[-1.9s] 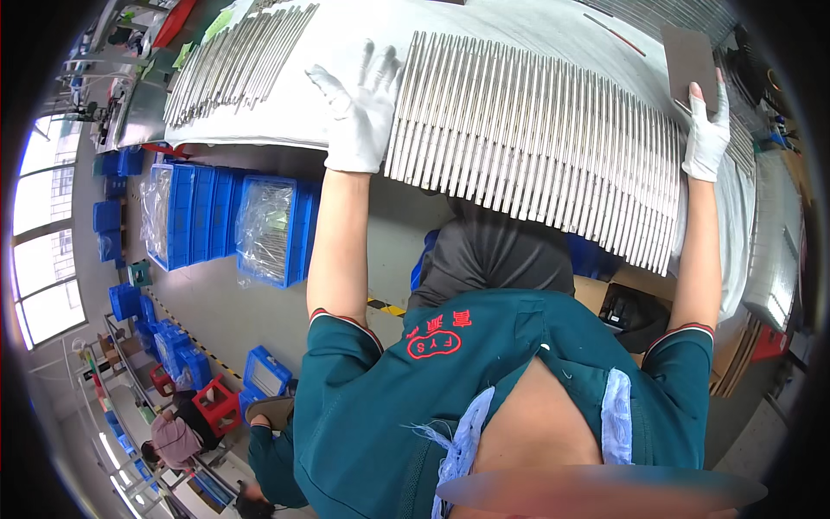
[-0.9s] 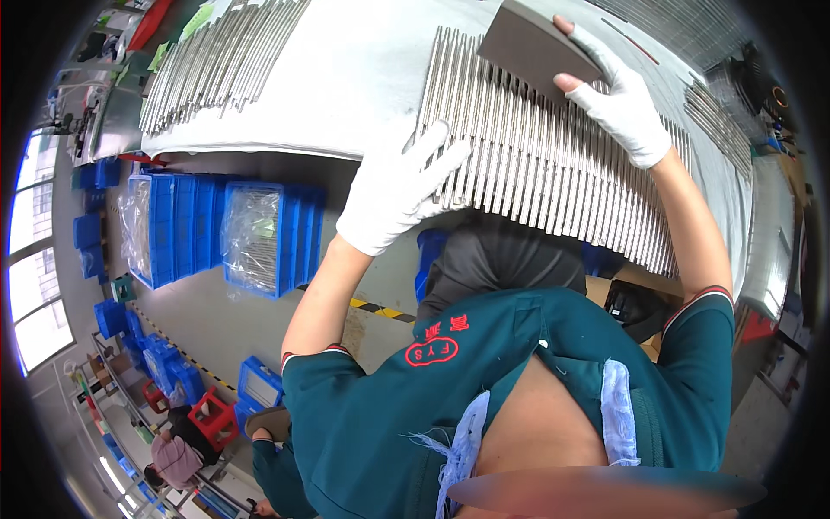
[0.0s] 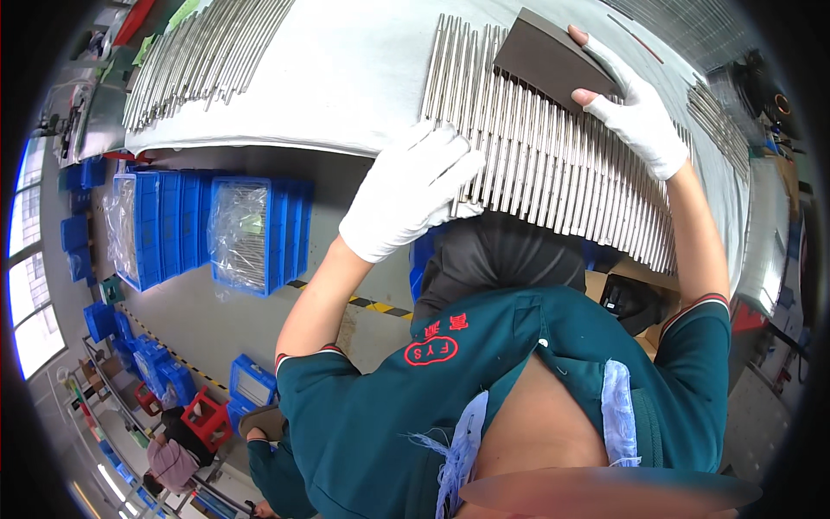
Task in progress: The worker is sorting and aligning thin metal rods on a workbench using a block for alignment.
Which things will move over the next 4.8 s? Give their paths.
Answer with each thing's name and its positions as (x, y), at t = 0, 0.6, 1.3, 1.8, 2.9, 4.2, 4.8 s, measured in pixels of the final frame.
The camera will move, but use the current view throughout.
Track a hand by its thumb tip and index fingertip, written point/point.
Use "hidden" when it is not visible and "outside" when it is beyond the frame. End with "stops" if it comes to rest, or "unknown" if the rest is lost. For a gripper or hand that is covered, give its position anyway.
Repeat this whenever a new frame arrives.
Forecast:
dark gray sanding block: (551, 61) (530, 58) (520, 71) (550, 75) (552, 77) (522, 70) (481, 63)
left hand: (474, 215)/(477, 161) (470, 225)/(481, 168) (478, 225)/(480, 167) (479, 222)/(482, 162) (478, 221)/(494, 166) (481, 218)/(488, 164) (482, 218)/(479, 164)
right hand: (577, 94)/(572, 41) (556, 92)/(539, 32) (546, 90)/(507, 33) (583, 111)/(559, 51) (585, 101)/(559, 45) (552, 99)/(528, 34) (529, 95)/(505, 33)

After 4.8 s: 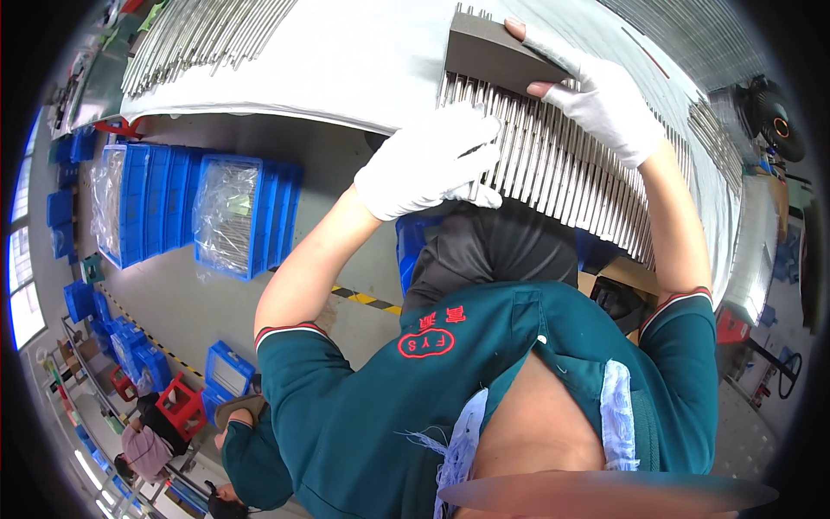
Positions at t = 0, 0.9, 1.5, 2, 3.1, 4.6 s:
dark gray sanding block: (501, 56) (574, 82) (598, 88) (508, 53) (603, 105) (578, 81)
long row of metal rods: (558, 140) (566, 140) (585, 135) (573, 135) (569, 135) (590, 143)
left hand: (488, 207)/(491, 152) (474, 205)/(493, 147) (476, 169)/(480, 93) (478, 158)/(479, 97) (477, 156)/(486, 97) (492, 165)/(492, 103)
right hand: (544, 92)/(528, 31) (599, 108)/(585, 49) (617, 126)/(614, 71) (554, 95)/(534, 40) (626, 142)/(619, 84) (592, 111)/(576, 51)

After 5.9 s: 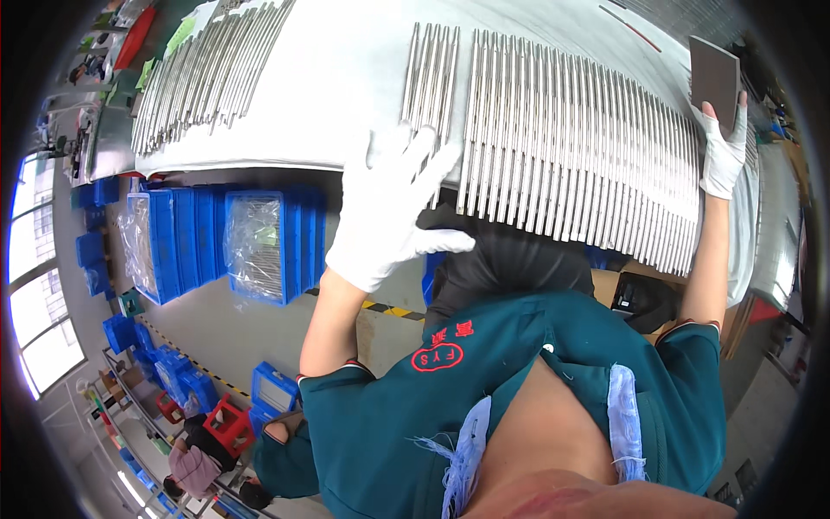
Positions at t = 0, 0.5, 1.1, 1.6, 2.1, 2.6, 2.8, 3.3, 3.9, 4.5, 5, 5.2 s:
dark gray sanding block: (715, 80) (706, 79) (704, 75) (703, 77) (699, 76) stops
small bunch of metal rods: (427, 112) (435, 112) (403, 109) (393, 110) (393, 110) (393, 110) (389, 111) (419, 111) (406, 109) (432, 114) (397, 108) (390, 109)
small bunch of metal rods: (488, 123) (488, 123) (488, 123) (486, 121) (465, 117) (467, 115) (441, 117) (468, 117) (450, 110) (482, 117) (442, 110) (435, 111)
left hand: (472, 247)/(446, 147) (484, 263)/(468, 156) (465, 245)/(431, 145) (529, 261)/(526, 157) (509, 253)/(486, 147) (495, 252)/(477, 147) (449, 222)/(423, 117) (489, 247)/(493, 143) (452, 224)/(442, 125) (505, 246)/(509, 141) (448, 208)/(422, 117) (451, 213)/(417, 118)

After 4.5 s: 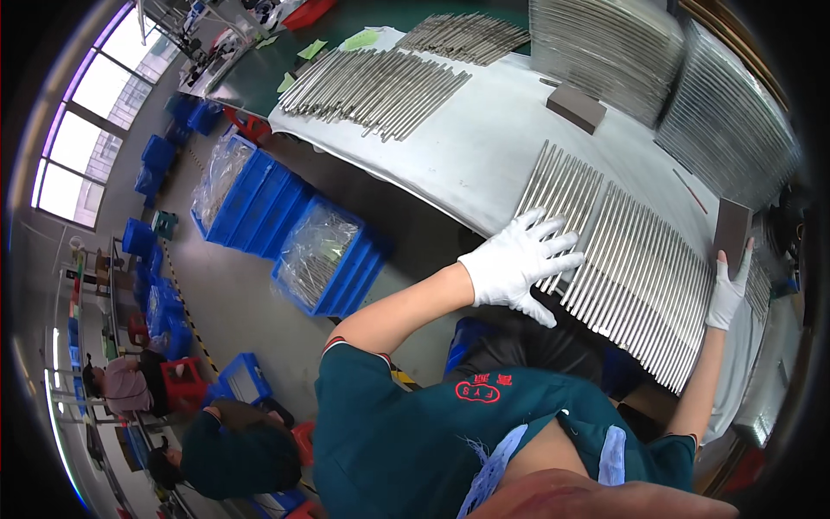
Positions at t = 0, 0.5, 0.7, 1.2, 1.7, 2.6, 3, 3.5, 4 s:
small bunch of metal rods: (538, 211) (516, 197) (511, 195) (507, 190) stops
small bunch of metal rods: (568, 227) (543, 212) (540, 210) stops
small bunch of metal rods: (599, 253) (599, 253) (599, 253) (603, 255) (584, 239) (604, 252) (588, 242) (599, 251) (576, 232)
left hand: (547, 329)/(578, 252) (517, 285)/(526, 212) (518, 290)/(523, 211) (585, 372)/(624, 302) (552, 345)/(579, 268) (574, 365)/(611, 291) (555, 347)/(583, 273) (570, 364)/(605, 287) (557, 342)/(578, 263)

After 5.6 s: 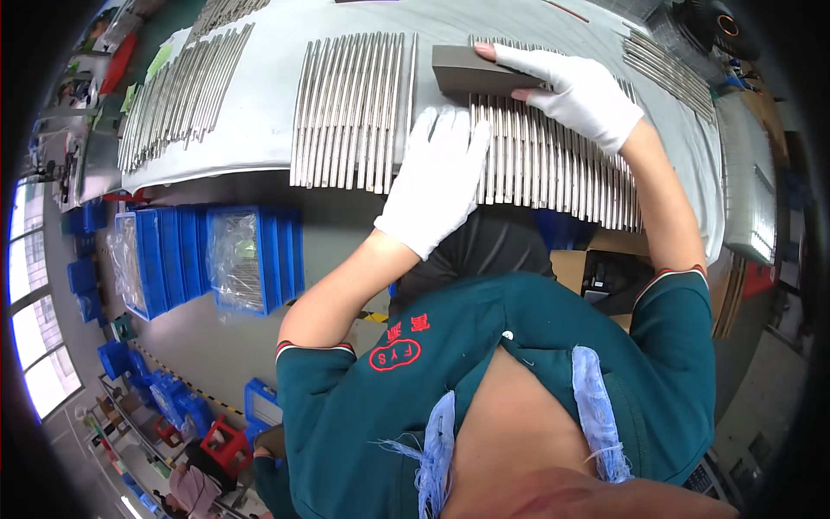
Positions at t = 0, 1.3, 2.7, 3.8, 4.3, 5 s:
dark gray sanding block: (482, 71) (629, 32) (616, 23) (611, 20) (619, 10) (615, 6)
small bunch of metal rods: (490, 125) (494, 114) (469, 111) (432, 111) stops
left hand: (470, 168)/(480, 125) (514, 225)/(533, 154) (486, 235)/(472, 147) (422, 241)/(391, 213) (420, 221)/(411, 209) (419, 272)/(415, 253)
right hand: (529, 103)/(490, 53) (624, 50)/(652, 22) (616, 46)/(643, 19) (609, 40)/(634, 15) (615, 26)/(643, 8) (611, 22)/(642, 4)

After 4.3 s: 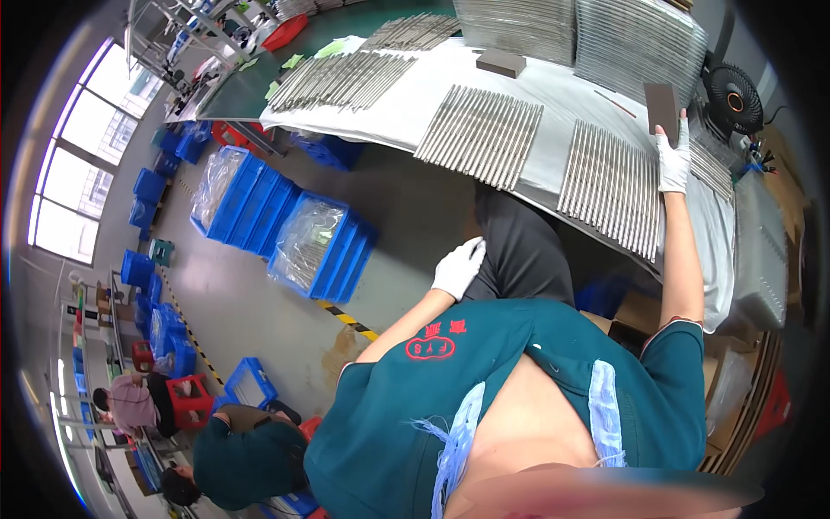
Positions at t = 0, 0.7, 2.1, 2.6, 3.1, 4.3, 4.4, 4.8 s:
dark gray sanding block: (663, 112) (660, 108) (663, 113) (678, 127) (679, 128) (602, 152) (572, 146) (576, 147)
left hand: (483, 248)/(478, 242) (467, 286)/(469, 275) (466, 256)/(470, 288) (455, 251)/(462, 285) (447, 197)/(460, 197) (582, 201)/(576, 169) stops
right hand: (658, 125)/(681, 109) (656, 122)/(680, 106) (661, 128)/(683, 111) (673, 139)/(697, 127) (671, 142)/(700, 132) (617, 169)/(600, 134) (608, 167)/(588, 134) (606, 169)/(588, 136)

